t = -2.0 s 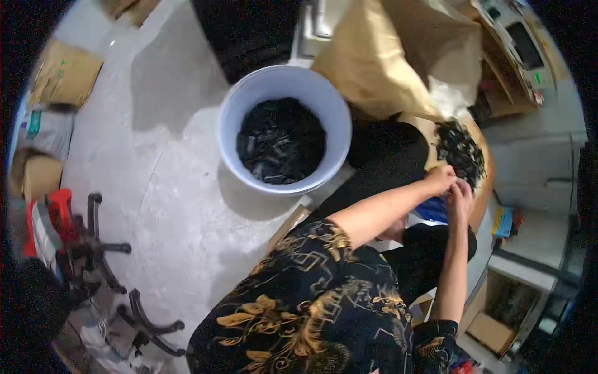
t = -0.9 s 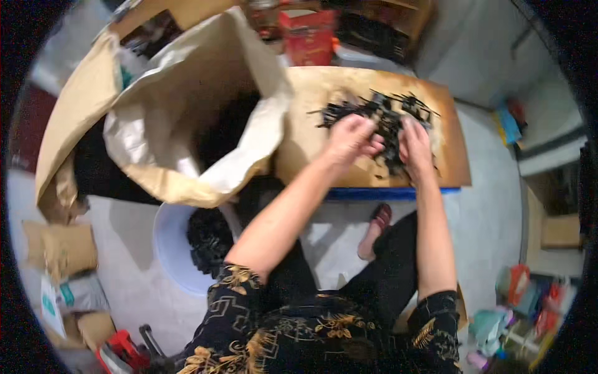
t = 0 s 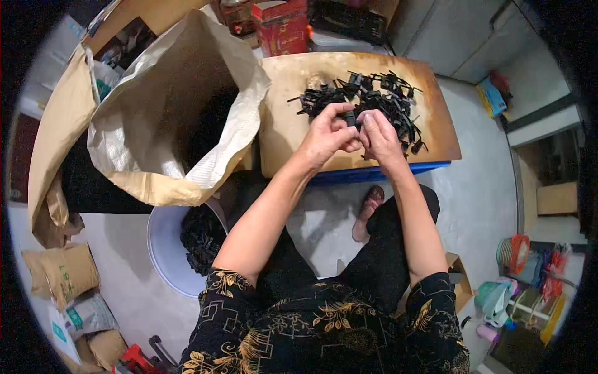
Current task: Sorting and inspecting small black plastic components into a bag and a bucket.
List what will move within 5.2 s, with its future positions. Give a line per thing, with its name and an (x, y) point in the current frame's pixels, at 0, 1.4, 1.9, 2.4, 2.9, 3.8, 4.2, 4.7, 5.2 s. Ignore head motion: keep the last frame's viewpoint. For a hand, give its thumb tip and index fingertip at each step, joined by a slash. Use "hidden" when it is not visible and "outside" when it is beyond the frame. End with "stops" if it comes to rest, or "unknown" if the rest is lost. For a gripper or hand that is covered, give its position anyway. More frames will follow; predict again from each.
small black plastic component: (350, 119) (340, 118) (352, 135) (352, 123) (354, 117) (298, 122) (303, 139) (316, 149) (325, 154)
small black plastic component: hidden hidden hidden hidden hidden (330, 132) (332, 125) (344, 131) (350, 135)
small metal trimming blade: hidden (371, 113) (367, 119) hidden hidden hidden (345, 117) (364, 120) (357, 122)
left hand: (356, 131)/(352, 111) (338, 111)/(337, 100) (354, 133)/(363, 120) (351, 132)/(355, 116) (352, 125)/(356, 112) (292, 100)/(296, 105) (307, 112)/(310, 115) (331, 117)/(332, 123) (343, 125)/(347, 128)
right hand: (366, 117)/(359, 121) (363, 119)/(355, 121) (362, 127)/(353, 123) (360, 122)/(352, 126) (357, 120)/(350, 121) (335, 139)/(342, 136) (339, 125)/(338, 131) (356, 132)/(351, 127) (360, 134)/(353, 123)

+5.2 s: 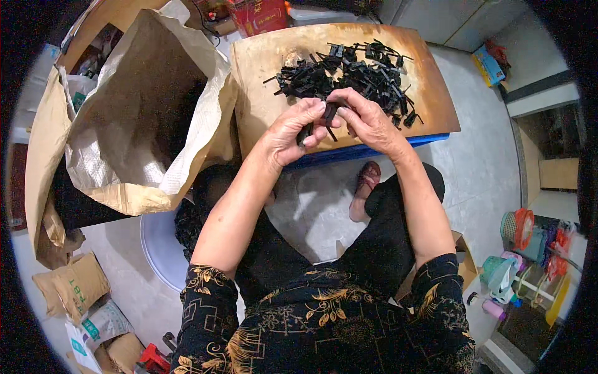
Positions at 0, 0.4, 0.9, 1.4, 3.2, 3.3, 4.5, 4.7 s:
small black plastic component: (330, 111) (320, 99) (320, 99) (309, 92) (314, 98) (314, 97) hidden hidden
small metal trimming blade: (337, 96) (331, 98) (324, 100) hidden hidden hidden (390, 79) (376, 73)
left hand: (320, 101)/(326, 104) (325, 107)/(318, 91) (325, 108)/(325, 94) (315, 100)/(311, 82) (323, 107)/(317, 92) (321, 106)/(316, 91) (242, 178)/(241, 172) (326, 117)/(309, 87)
right hand: (341, 110)/(332, 98) (337, 98)/(325, 96) (326, 102)/(320, 98) (321, 98)/(318, 97) (323, 100)/(325, 107) (322, 98)/(324, 105) (376, 82)/(380, 90) (365, 76)/(369, 84)

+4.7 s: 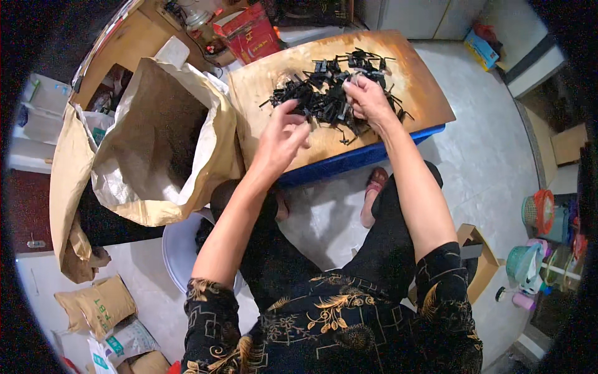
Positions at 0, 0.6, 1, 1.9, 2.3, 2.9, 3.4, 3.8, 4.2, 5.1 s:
small black plastic component: hidden (309, 107) (305, 105) (297, 104) (297, 107) (310, 111) (311, 101) (310, 98) (310, 97) (313, 126)
small metal trimming blade: (354, 79) (321, 100) hidden hidden (324, 94) (323, 94) (316, 99) (311, 102) hidden hidden
left hand: (310, 128)/(294, 104) (322, 116)/(318, 100) (315, 114)/(311, 99) (306, 108)/(299, 98) (291, 99)/(295, 88) (308, 110)/(317, 98) (309, 109)/(310, 95) (309, 107)/(311, 93) (308, 108)/(309, 92) (311, 105)/(314, 112)
right hand: (345, 85)/(350, 91) (316, 110)/(320, 110) (311, 106)/(314, 112) (307, 103)/(306, 107) (316, 98)/(312, 104) (316, 102)/(312, 105) (320, 95)/(310, 103) (314, 101)/(307, 101) (312, 100)/(305, 98) (397, 105)/(406, 104)

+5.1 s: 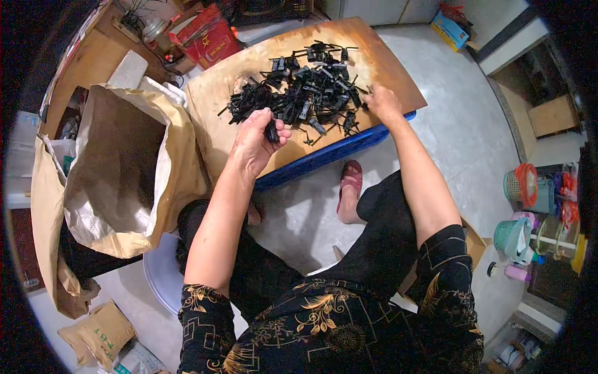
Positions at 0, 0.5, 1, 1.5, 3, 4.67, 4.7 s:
small black plastic component: (272, 131) (281, 143) hidden hidden hidden hidden hidden
small black plastic component: hidden (369, 103) hidden hidden (275, 252) (295, 234) (292, 234)
left hand: (268, 109)/(271, 116) (284, 126)/(287, 118) (279, 132)/(277, 125) (256, 180)/(226, 156) (287, 262)/(270, 244) (284, 236)/(279, 220) (282, 237)/(278, 221)
right hand: (363, 96)/(373, 94) (371, 92)/(374, 91) (369, 97)/(368, 92) (332, 63)/(328, 60) (289, 251)/(286, 252) (307, 225)/(307, 225) (306, 225)/(307, 226)

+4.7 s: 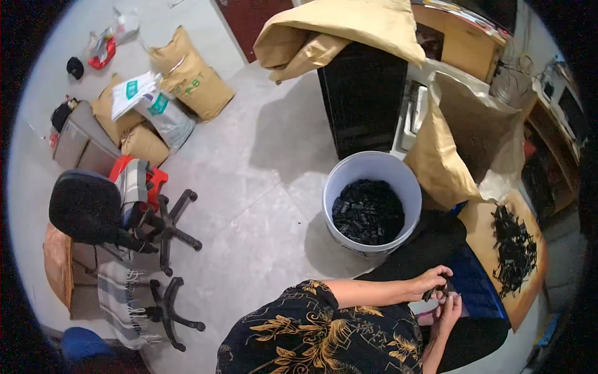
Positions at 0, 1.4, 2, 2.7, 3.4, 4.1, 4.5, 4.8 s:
small black plastic component: hidden hidden hidden hidden hidden (519, 253) (525, 240) (524, 229)
left hand: (445, 282)/(452, 275) (429, 300)/(438, 292) (443, 289)/(449, 281) (435, 289)/(444, 283) (393, 183)/(402, 173) (525, 255)/(520, 246) (528, 240)/(527, 237) (525, 230)/(523, 226)
right hand: (452, 295)/(449, 296) (435, 292)/(432, 293) (449, 292)/(444, 285) (437, 289)/(437, 283) (496, 283)/(499, 280) (518, 257)/(516, 259) (520, 251)/(520, 250) (517, 244)/(519, 241)

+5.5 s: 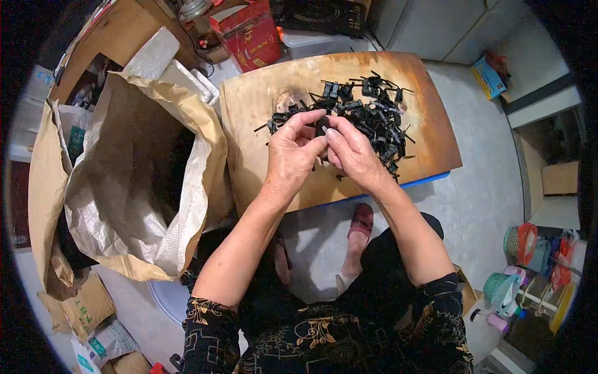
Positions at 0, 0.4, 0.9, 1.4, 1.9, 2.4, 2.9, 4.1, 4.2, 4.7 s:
small black plastic component: (321, 125) (322, 134) (324, 128) (349, 147) (327, 133) (313, 122) (298, 139) hidden hidden hidden
small black plastic component: hidden hidden hidden hidden hidden hidden (389, 133) (330, 134) (328, 135) (318, 124)
small metal trimming blade: (325, 130) (343, 129) (369, 128) (373, 132) (332, 134) (371, 130) (396, 129) hidden hidden hidden
left hand: (328, 139)/(324, 116) (321, 140)/(326, 122) (324, 129)/(319, 109) (352, 156)/(354, 129) (331, 144)/(331, 128) (320, 128)/(317, 116) (296, 114)/(300, 122) (343, 143)/(335, 129) (340, 145)/(332, 131) (324, 130)/(320, 117)
right hand: (329, 131)/(320, 122) (326, 131)/(318, 125) (360, 136)/(352, 135) (362, 142)/(358, 144) (335, 139)/(332, 145) (327, 125)/(327, 126) (392, 132)/(398, 134) (344, 139)/(339, 143) (340, 140)/(337, 144) (328, 126)/(327, 129)

